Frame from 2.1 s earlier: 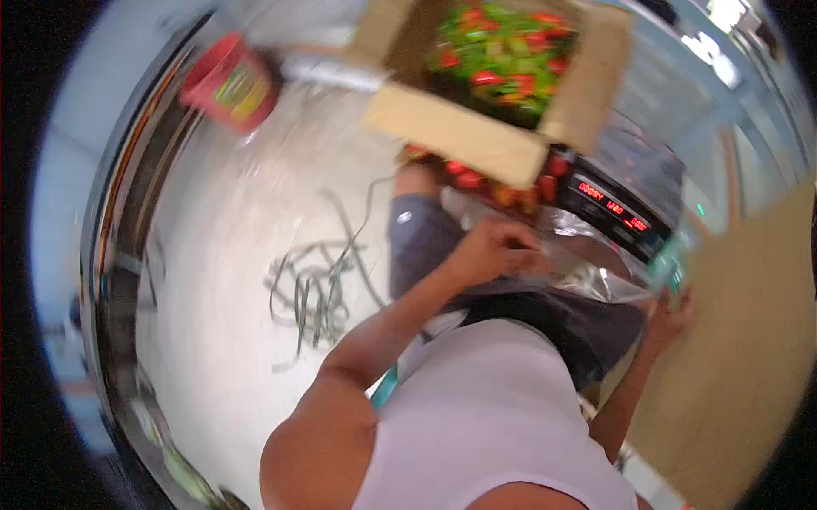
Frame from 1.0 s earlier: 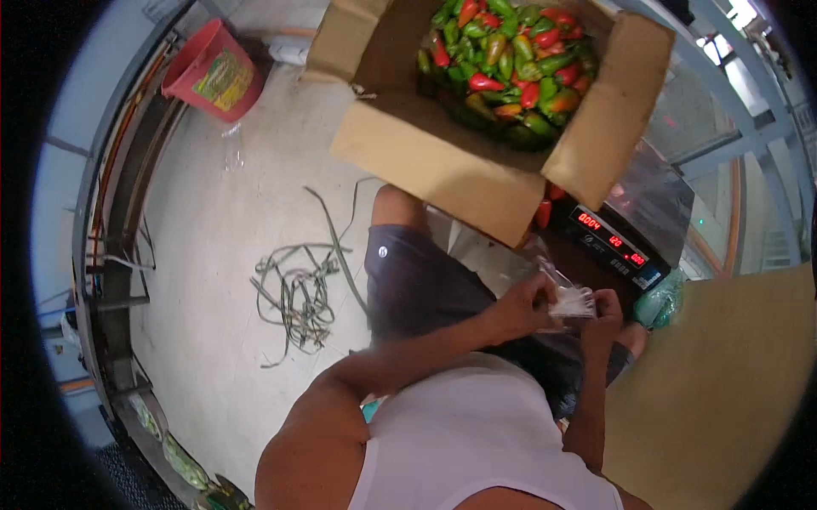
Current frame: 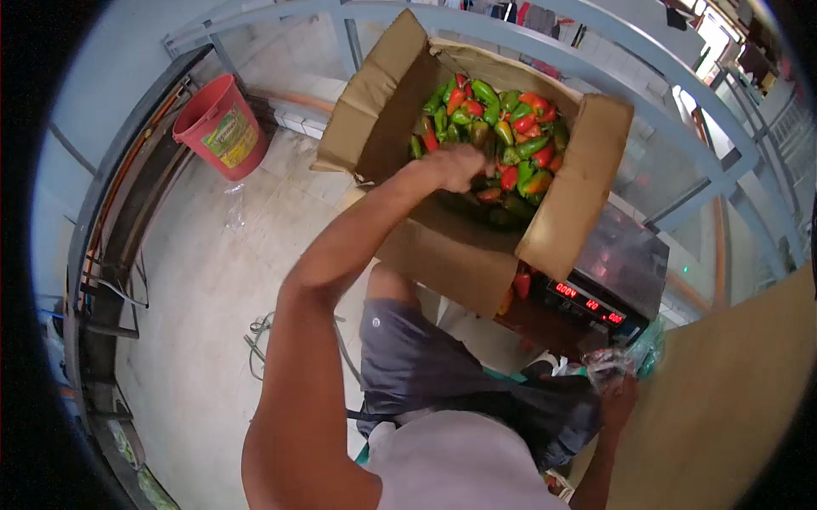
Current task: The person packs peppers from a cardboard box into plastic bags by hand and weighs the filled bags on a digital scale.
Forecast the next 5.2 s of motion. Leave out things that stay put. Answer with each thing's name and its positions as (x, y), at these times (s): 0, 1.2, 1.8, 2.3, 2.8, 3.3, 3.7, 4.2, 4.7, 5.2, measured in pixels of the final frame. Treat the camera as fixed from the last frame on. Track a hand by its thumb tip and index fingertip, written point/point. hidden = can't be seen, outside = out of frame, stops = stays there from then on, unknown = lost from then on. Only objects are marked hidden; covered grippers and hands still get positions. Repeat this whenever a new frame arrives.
clear plastic bag: (608, 367) (601, 371) (562, 324) (542, 397) (541, 411) (574, 389) (646, 292) (645, 247) (642, 247) (630, 252)
handful of green and yellow peppers: hidden hidden (463, 165) (534, 401) (521, 365) (554, 389) (636, 277) (632, 248) (626, 253) (618, 260)
left hand: (468, 178)/(481, 173) (480, 216)/(497, 191) (490, 166)/(490, 136) (555, 403)/(584, 374) (544, 398)/(556, 361) (561, 411)/(593, 389) (642, 308)/(667, 277) (655, 234)/(685, 217) (665, 209)/(686, 208) (655, 221)/(664, 224)
right hand: (611, 386)/(621, 376) (610, 384)/(617, 379) (573, 353)/(593, 322) (543, 432)/(555, 394) (544, 439)/(573, 399) (567, 420)/(582, 381) (640, 323)/(654, 292) (670, 248)/(670, 232) (685, 235)/(686, 222) (663, 238)/(662, 221)

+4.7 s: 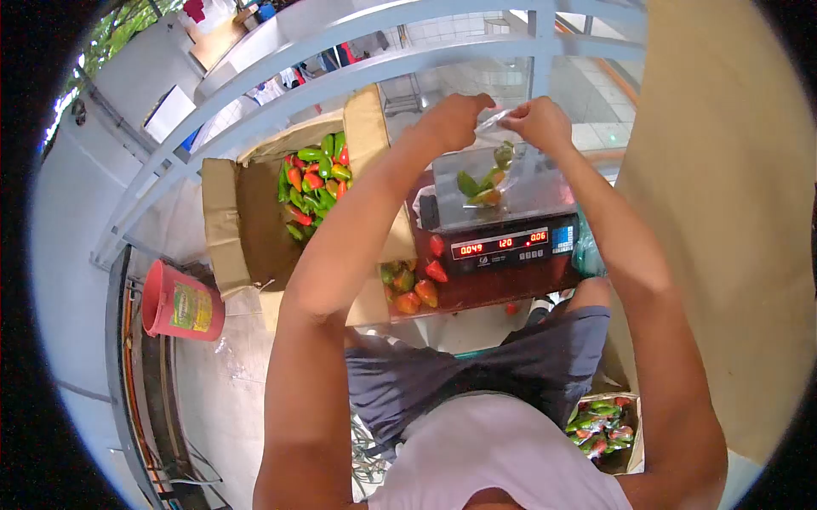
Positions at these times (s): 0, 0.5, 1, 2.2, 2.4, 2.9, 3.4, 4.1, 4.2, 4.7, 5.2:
clear plastic bag: (488, 168) (480, 182) (496, 143) (502, 159) (499, 164) (504, 167) (519, 190) (519, 190) (519, 190) (519, 190) (512, 185)
handful of green and yellow peppers: (484, 184) (481, 195) (500, 170) (501, 178) stops
red pepper with green stem: hidden hidden hidden (309, 185) (375, 141) (504, 191) (500, 195) (500, 195) (500, 195) (500, 195) (509, 177)
left hand: (465, 127)/(487, 107) (459, 145)/(472, 139) (451, 132)/(461, 127) (315, 204)/(308, 188) (376, 157)/(369, 132) (466, 158)/(460, 136) (323, 231)/(321, 220) (367, 199)/(358, 199) (364, 199)/(357, 200) (337, 209)/(336, 207) (339, 221)/(335, 212)
right hand: (514, 126)/(509, 115) (496, 146)/(485, 134) (523, 100)/(497, 91) (570, 251)/(575, 230) (527, 151)/(524, 133) (525, 155)/(510, 123) (569, 224)/(569, 201) (573, 293)/(572, 286) (575, 292)/(574, 285) (573, 249)/(577, 229) (520, 206)/(517, 200)

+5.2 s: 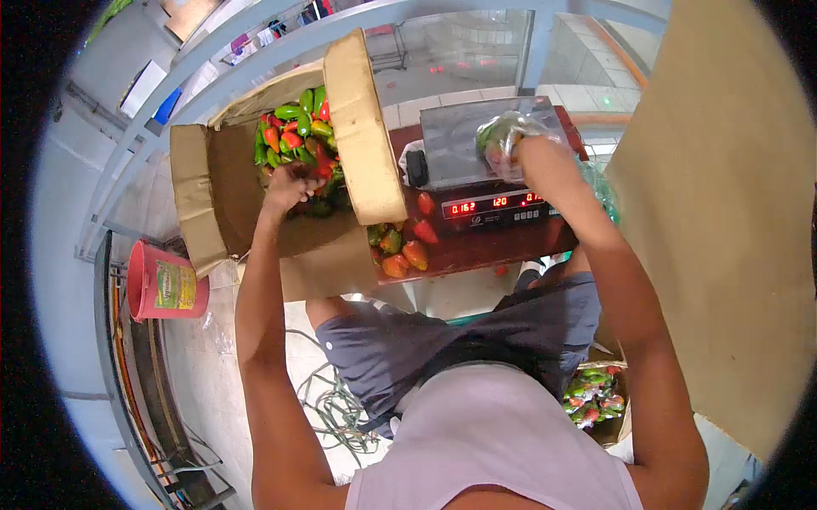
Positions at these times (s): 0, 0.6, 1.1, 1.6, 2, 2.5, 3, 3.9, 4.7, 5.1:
red pepper with green stem: (508, 132) (522, 108) (583, 175) (606, 255) (588, 258) (585, 261) hidden hidden (577, 276) (397, 266)
orange-red pepper: hidden hidden hidden (295, 159) (457, 294) (413, 230) stops
green pepper: hidden hidden hidden hidden hidden hidden hidden (302, 161) (469, 155) (454, 158)
left hand: (319, 181)/(315, 172) (291, 196)/(290, 190) (329, 154)/(320, 152) (275, 170)/(275, 152) (450, 300)/(449, 282) (415, 273)/(415, 258) (296, 160)/(296, 145) (315, 172)/(317, 144) (468, 164)/(450, 144) (373, 272)/(372, 252)
right hand: (521, 164)/(517, 157) (521, 116)/(525, 104) (571, 171)/(575, 171) (595, 245)/(597, 248) (577, 251)/(584, 253) (574, 256)/(583, 254) (587, 252)/(581, 255) (585, 254)/(580, 256) (567, 281)/(577, 259) (508, 302)/(504, 267)

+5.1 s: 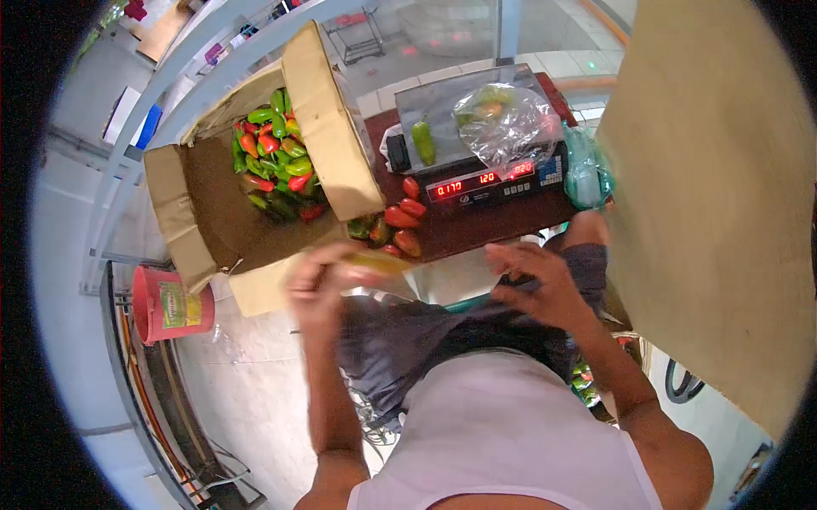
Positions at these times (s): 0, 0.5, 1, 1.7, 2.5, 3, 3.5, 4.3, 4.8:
clear plastic bag: (506, 125) (502, 121) (500, 92) (497, 115) (504, 128) (533, 226) (525, 363) (526, 287) (562, 312)
handful of green and yellow peppers: (486, 108) (486, 108) (501, 121) (490, 134) (494, 144) (511, 245) (539, 377) (532, 269) (567, 301)
green pepper: (424, 140) hidden hidden hidden (520, 161) (512, 305) (507, 469) hidden hidden
left hand: (352, 273)/(348, 252) (422, 147)/(406, 135) (406, 171)/(391, 158) (413, 182)/(398, 169) (487, 121)/(479, 113) (600, 197)/(559, 167) (521, 240)/(472, 218) (476, 339)/(459, 330) (467, 299)/(463, 284)
right hand: (500, 288)/(493, 250) (541, 141)/(536, 116) (525, 39)/(497, 5) (520, 88)/(494, 42) (562, 89)/(541, 54) (544, 239)/(529, 155) (489, 421)/(461, 408) (539, 309)/(531, 311) (538, 314)/(540, 298)

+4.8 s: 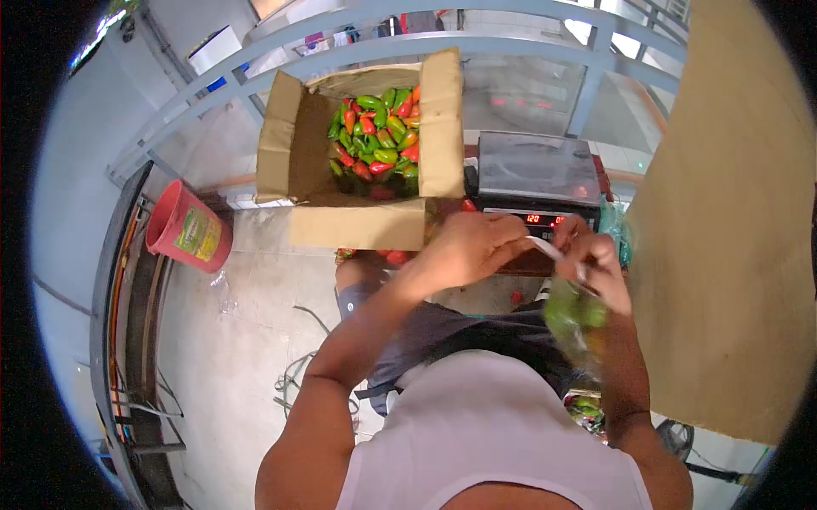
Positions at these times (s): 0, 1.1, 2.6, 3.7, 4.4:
clear plastic bag: (574, 312) (542, 314) (530, 256) (583, 353) (596, 419)
handful of green and yellow peppers: (576, 321) (539, 317) hidden (583, 359) hidden
left hand: (520, 250)/(519, 242) (535, 271)/(541, 252) (534, 273)/(538, 243) (577, 322)/(585, 295) (387, 162)/(380, 148)
right hand: (569, 265)/(570, 263) (575, 263)/(547, 207) (542, 260)/(541, 256) (632, 319)/(594, 305) (592, 437)/(599, 418)

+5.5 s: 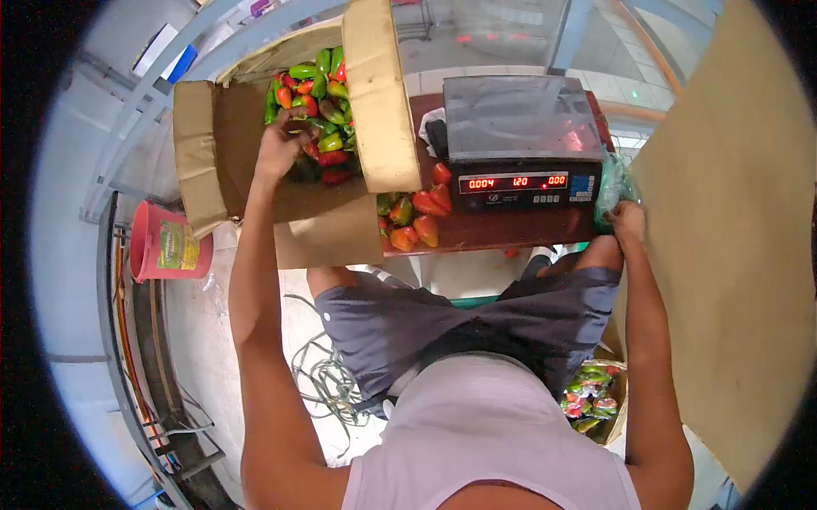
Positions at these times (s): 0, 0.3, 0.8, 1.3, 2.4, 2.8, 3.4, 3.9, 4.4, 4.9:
clear plastic bag: hidden hidden (625, 217) (570, 309) (533, 296) (499, 295) (493, 295) (486, 273) (548, 235) (557, 232)
left hand: (313, 134)/(308, 112) (312, 176)/(309, 146) (475, 279)/(482, 254) (507, 272)/(511, 270) (501, 334)/(499, 331) (483, 303)/(473, 306) (470, 282)/(469, 271) (469, 316)/(468, 306) (317, 149)/(329, 132) (340, 174)/(343, 163)
right hand: (609, 213)/(616, 215) (615, 218)/(621, 218) (668, 236)/(659, 239) (591, 273)/(586, 284) (586, 265)/(598, 262) (547, 306)/(539, 306) (515, 300)/(522, 282) (519, 299)/(507, 285) (583, 260)/(585, 236) (581, 253)/(584, 231)

